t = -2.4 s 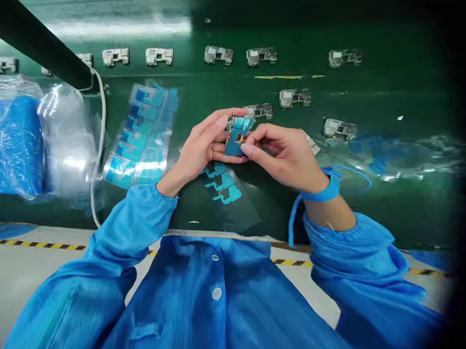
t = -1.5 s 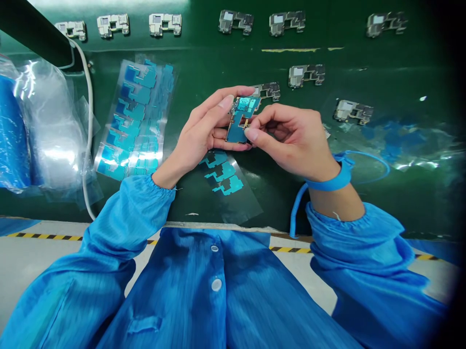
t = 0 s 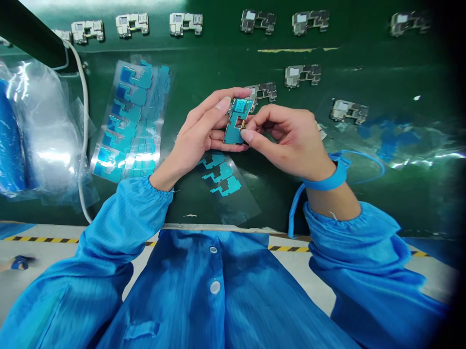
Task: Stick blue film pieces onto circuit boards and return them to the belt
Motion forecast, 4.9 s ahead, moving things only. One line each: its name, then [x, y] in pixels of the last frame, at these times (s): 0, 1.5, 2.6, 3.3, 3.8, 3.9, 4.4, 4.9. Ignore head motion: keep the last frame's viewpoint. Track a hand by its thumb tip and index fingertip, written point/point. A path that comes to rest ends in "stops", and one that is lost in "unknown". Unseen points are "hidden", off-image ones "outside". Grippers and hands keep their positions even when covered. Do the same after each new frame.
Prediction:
circuit board: [238, 119] [239, 120] [240, 102] [232, 121] [249, 66] [254, 51] outside outside
circuit board: [186, 23] [186, 23] [186, 23] [186, 23] [242, 22] [246, 17] [178, 55] [224, 116]
blue film piece: [238, 120] [239, 120] [239, 102] [229, 121] [247, 65] [252, 51] outside outside
blue film piece: [229, 186] [229, 186] [229, 186] [229, 186] [229, 186] [229, 186] [229, 186] [233, 162]
left hand: [234, 94]/[248, 94] [247, 121]/[247, 95] [245, 117]/[233, 73] [244, 111]/[234, 111] [196, 80]/[196, 70] [194, 81]/[197, 74] [186, 60]/[204, 27] [231, 110]/[233, 114]
right hand: [237, 142]/[250, 138] [238, 141]/[253, 141] [256, 111]/[252, 126] [231, 139]/[243, 147] [240, 23]/[248, 6] [234, 37]/[244, 18] [193, 48]/[201, 62] [225, 183]/[214, 167]

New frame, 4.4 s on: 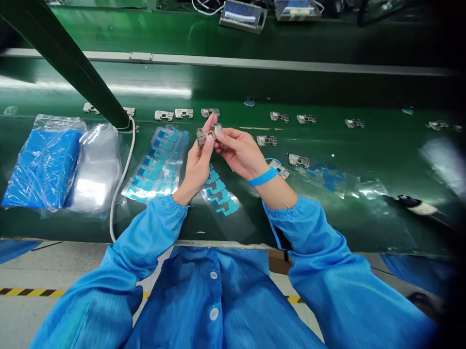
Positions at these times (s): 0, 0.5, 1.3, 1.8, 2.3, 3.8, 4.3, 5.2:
circuit board: [209, 135] [227, 162] [230, 156] [228, 156] [232, 157] [235, 164] stops
blue film piece: [229, 207] [232, 189] [240, 152] [239, 157] [242, 156] [234, 164] stops
left hand: [213, 137]/[219, 125] [230, 158]/[231, 160] [240, 163]/[233, 146] [241, 163]/[231, 149] [233, 154]/[232, 143] [235, 154]/[238, 151] [231, 151]/[240, 151] [229, 148]/[238, 152]
right hand: [216, 133]/[215, 135] [227, 208]/[218, 195] [239, 158]/[243, 158] [245, 162]/[247, 166] [244, 165]/[247, 168] [236, 170]/[241, 174] stops

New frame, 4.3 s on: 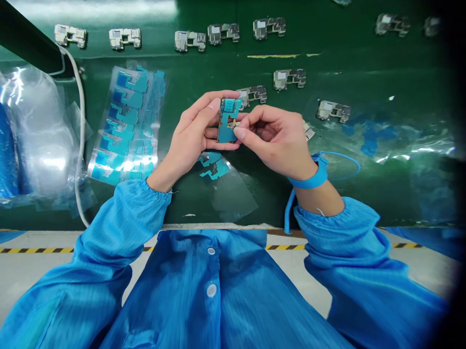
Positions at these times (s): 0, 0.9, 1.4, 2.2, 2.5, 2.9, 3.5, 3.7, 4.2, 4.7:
circuit board: [229, 120] [232, 117] [243, 112] [282, 90] hidden hidden hidden [280, 77] hidden hidden
circuit board: [190, 41] [190, 41] [190, 41] [190, 41] [190, 41] [190, 41] [190, 41] [190, 41] [254, 23] [160, 59]
blue film piece: [229, 121] [233, 116] [242, 112] [282, 90] hidden hidden hidden [277, 80] hidden hidden
left hand: [224, 97]/[240, 97] [220, 92]/[238, 98] [227, 101]/[237, 98] [239, 113]/[235, 95] [240, 117]/[226, 74] [242, 114]/[228, 92] [239, 109]/[234, 106] [232, 99]/[224, 87] [209, 98]/[210, 92] [199, 73]/[201, 48]
right hand: [231, 131]/[241, 137] [230, 134]/[241, 138] [229, 135]/[242, 137] [234, 129]/[243, 134] [256, 107]/[254, 111] [231, 131]/[237, 138] [226, 139]/[235, 146] [226, 118]/[230, 129] [242, 48]/[252, 30] [192, 66]/[204, 74]

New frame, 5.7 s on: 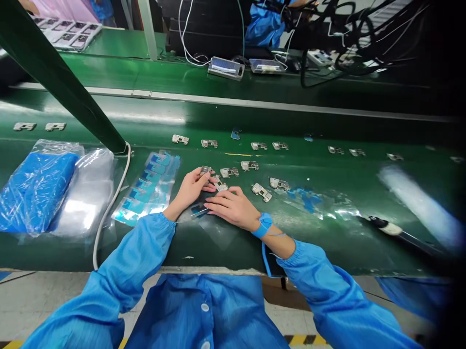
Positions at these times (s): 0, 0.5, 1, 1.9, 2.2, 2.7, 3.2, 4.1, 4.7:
circuit board: [206, 174] [205, 174] [207, 177] [215, 182] [216, 184] [217, 186] stops
blue film piece: [215, 192] [218, 175] [217, 182] [219, 182] [221, 182] [218, 186] stops
left hand: [213, 172]/[213, 175] [211, 170]/[212, 172] [221, 180]/[210, 181] [217, 178]/[217, 171] [219, 179]/[218, 173] [215, 176]/[221, 174] stops
right hand: [209, 209]/[204, 204] [220, 183]/[224, 182] [226, 185]/[226, 189] [222, 189]/[225, 192] [223, 188]/[227, 191] [219, 192]/[225, 194] stops

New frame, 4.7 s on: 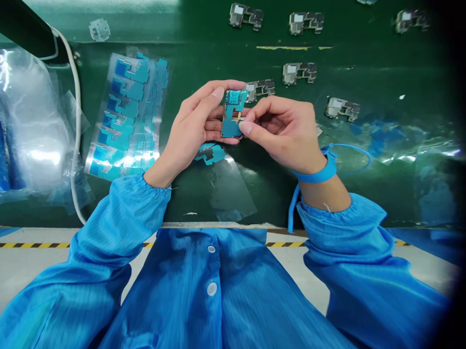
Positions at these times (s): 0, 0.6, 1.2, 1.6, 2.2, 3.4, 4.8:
circuit board: [234, 113] [234, 114] [237, 112] [239, 112] [249, 107] [293, 74] outside
blue film piece: [234, 113] [234, 114] [236, 112] [239, 112] [248, 107] [290, 76] outside
left hand: [232, 87]/[245, 90] [234, 88]/[244, 91] [236, 89]/[245, 90] [234, 87]/[245, 91] [250, 107]/[246, 89] [242, 122]/[241, 64] [202, 70]/[198, 60]
right hand: [235, 125]/[245, 130] [235, 127]/[246, 130] [235, 127]/[248, 130] [234, 130]/[248, 131] [233, 132]/[248, 131] [270, 96]/[252, 133] [257, 54]/[258, 49]

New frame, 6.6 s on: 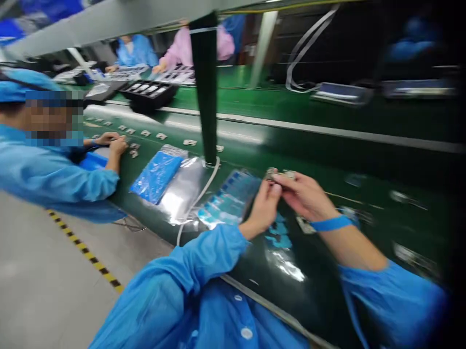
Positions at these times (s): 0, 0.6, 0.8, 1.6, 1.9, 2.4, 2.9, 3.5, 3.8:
circuit board: [275, 177] [290, 201] [298, 207] [315, 212] [331, 222] [322, 219] [324, 221] [334, 232] [332, 234]
blue film piece: [282, 242] [282, 242] [272, 241] [312, 232] [333, 228] [321, 228] [339, 227] [325, 231] [322, 230]
left hand: [283, 184]/[281, 176] [289, 189]/[288, 196] [297, 199]/[294, 205] [312, 209]/[302, 206] [330, 231]/[311, 215] [329, 230]/[309, 214] [315, 213]/[316, 214] [324, 223]/[323, 213] [319, 217]/[324, 216]
right hand: [276, 179]/[277, 178] [285, 249]/[280, 229] [278, 245]/[274, 229] [321, 240]/[320, 242] [331, 234]/[330, 234] [331, 234]/[332, 236] [340, 233]/[340, 239] [327, 240]/[328, 246] [326, 240]/[325, 245]

